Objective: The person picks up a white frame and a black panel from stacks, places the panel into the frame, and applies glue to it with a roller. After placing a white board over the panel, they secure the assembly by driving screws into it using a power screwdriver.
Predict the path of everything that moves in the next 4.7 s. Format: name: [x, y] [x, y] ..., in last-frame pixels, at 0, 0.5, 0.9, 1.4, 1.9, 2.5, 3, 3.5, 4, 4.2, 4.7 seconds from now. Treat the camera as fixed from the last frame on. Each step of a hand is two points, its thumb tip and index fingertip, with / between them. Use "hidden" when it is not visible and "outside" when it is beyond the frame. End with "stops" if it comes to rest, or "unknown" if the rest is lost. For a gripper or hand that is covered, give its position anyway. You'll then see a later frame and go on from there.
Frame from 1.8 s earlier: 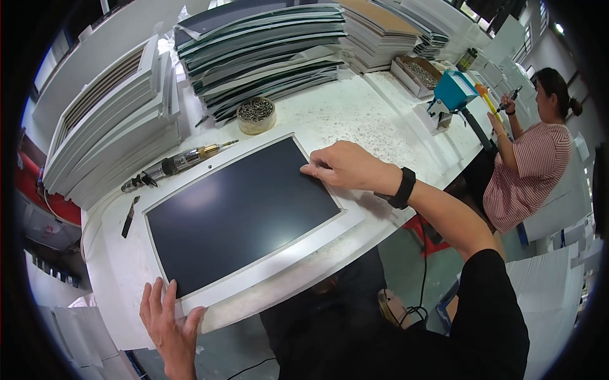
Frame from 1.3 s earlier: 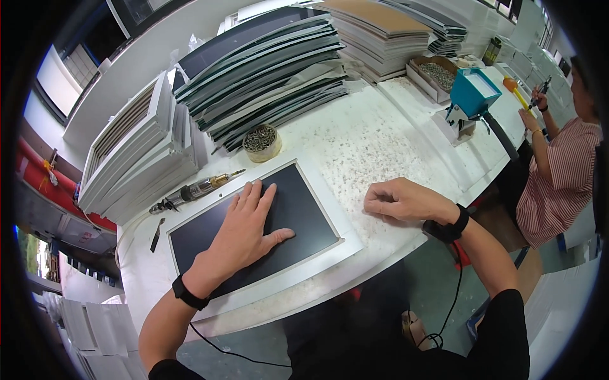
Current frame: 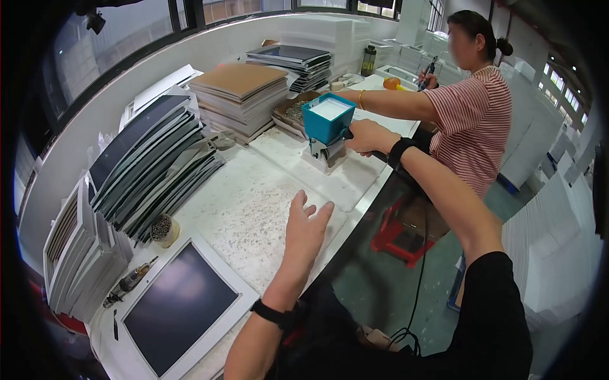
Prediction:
teal glue roller: [328, 122] [326, 121] [324, 104] [228, 161] [191, 223] [198, 229] [191, 238] [162, 265] [125, 306] [113, 311] [182, 242]
left hand: [329, 204]/[302, 194] [331, 170]/[299, 149] [330, 169]/[300, 152] [303, 328]/[284, 299] outside/[153, 378] [166, 379]/[150, 370] stops
right hand: [352, 144]/[364, 149] [345, 143]/[356, 146] [347, 127]/[363, 130] [260, 185]/[273, 180] [216, 237]/[215, 220] [220, 234]/[218, 218] [211, 241]/[210, 227] [178, 269]/[176, 256] [138, 310]/[137, 295] [128, 316]/[127, 301] [201, 251]/[201, 232]

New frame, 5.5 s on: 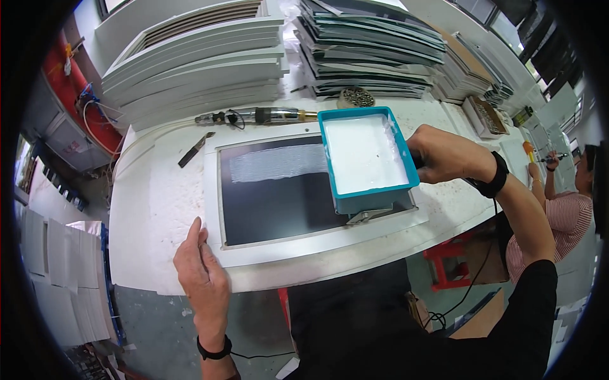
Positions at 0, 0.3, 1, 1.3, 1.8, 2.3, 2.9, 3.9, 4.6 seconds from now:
teal glue roller: [366, 163] [269, 179] [280, 144] [369, 142] [497, 113] [517, 131] [510, 134] [504, 140] [511, 140]
left hand: [204, 248]/[197, 223] [206, 256]/[192, 230] [215, 256]/[214, 236] [212, 257]/[212, 236] [208, 251]/[206, 235] [203, 248]/[199, 234] [201, 246]/[196, 233] [202, 247]/[198, 234] [207, 254]/[205, 242]
right hand: [407, 179]/[401, 167] [324, 195]/[328, 177] [323, 169]/[335, 154] [400, 169]/[406, 159] [509, 152]/[513, 154] [518, 157]/[522, 164] [512, 158]/[514, 164] [504, 163]/[510, 171] [471, 79]/[478, 70]

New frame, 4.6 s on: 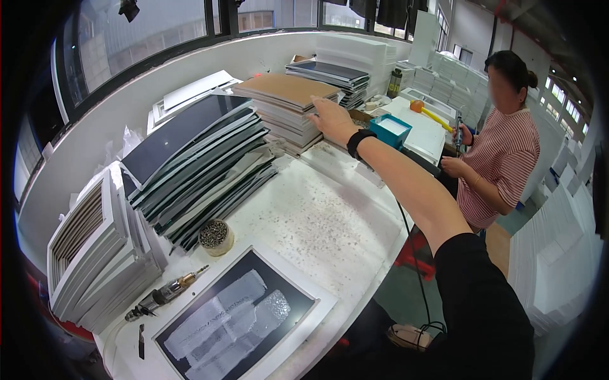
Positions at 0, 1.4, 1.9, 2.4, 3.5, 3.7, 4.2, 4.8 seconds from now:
right hand: [310, 115]/[312, 99] [285, 115]/[289, 114] [289, 117]/[289, 116] [301, 113]/[295, 105] [415, 230]/[405, 229] [429, 236]/[420, 236] [421, 238]/[414, 247] [413, 236]/[411, 251]

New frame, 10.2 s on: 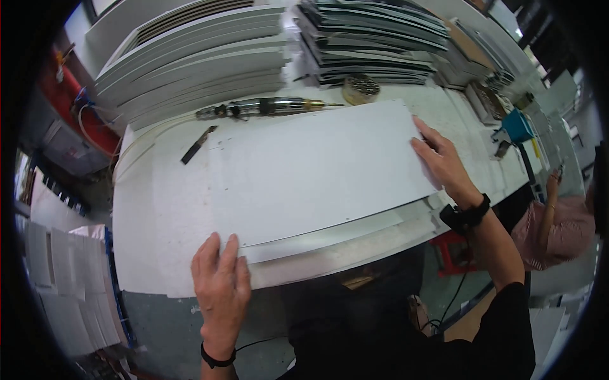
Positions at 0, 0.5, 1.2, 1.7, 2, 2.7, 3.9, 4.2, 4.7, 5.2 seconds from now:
white board with brown back: [325, 176] [314, 182] [310, 177] [308, 175] [306, 177] [315, 181] stops
silver power screwdriver: [266, 107] [266, 107] [266, 107] [266, 107] [266, 107] [266, 107] [259, 110] [259, 100] [428, 18] [491, 86]
left hand: [237, 262]/[231, 239] [226, 263]/[223, 239] [389, 147]/[385, 119] [384, 148]/[378, 119] [385, 148]/[378, 119] [256, 201]/[228, 149] [268, 241]/[232, 179] [269, 242]/[232, 179] [284, 180]/[278, 147] [356, 30]/[367, 45]
right hand: [415, 143]/[414, 121] [396, 163]/[398, 137] [392, 167]/[398, 147] [409, 194]/[401, 141] [410, 200]/[402, 144] [421, 206]/[409, 146] [273, 116]/[256, 95] [266, 114]/[257, 97] [396, 26]/[392, 23] [470, 77]/[468, 72]

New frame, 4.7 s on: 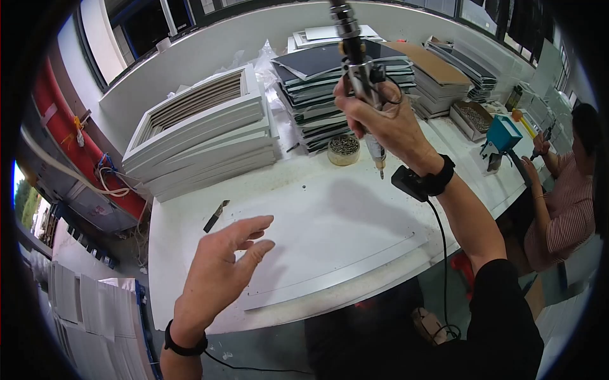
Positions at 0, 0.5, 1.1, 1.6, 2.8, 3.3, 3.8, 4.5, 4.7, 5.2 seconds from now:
silver power screwdriver: [363, 87] [449, 116] [392, 199] [359, 224] [333, 258] [384, 201] [389, 198] [402, 171] [411, 166] [436, 133]
left hand: [275, 242]/[270, 219] [320, 107]/[336, 115] [238, 31]/[255, 29] [243, 81]/[295, 98] [363, 149]/[355, 149] [389, 311]/[386, 302] [411, 276]/[398, 256] [413, 276]/[404, 261] [414, 278]/[406, 262] [322, 179]/[319, 179]
right hand: [339, 105]/[339, 100] [432, 115]/[430, 109] [384, 229]/[370, 201] [340, 256]/[343, 235] [311, 264]/[316, 253] [380, 174]/[369, 175] [380, 183]/[373, 179] [390, 162]/[385, 158] [402, 154]/[397, 150] [419, 131]/[417, 129]

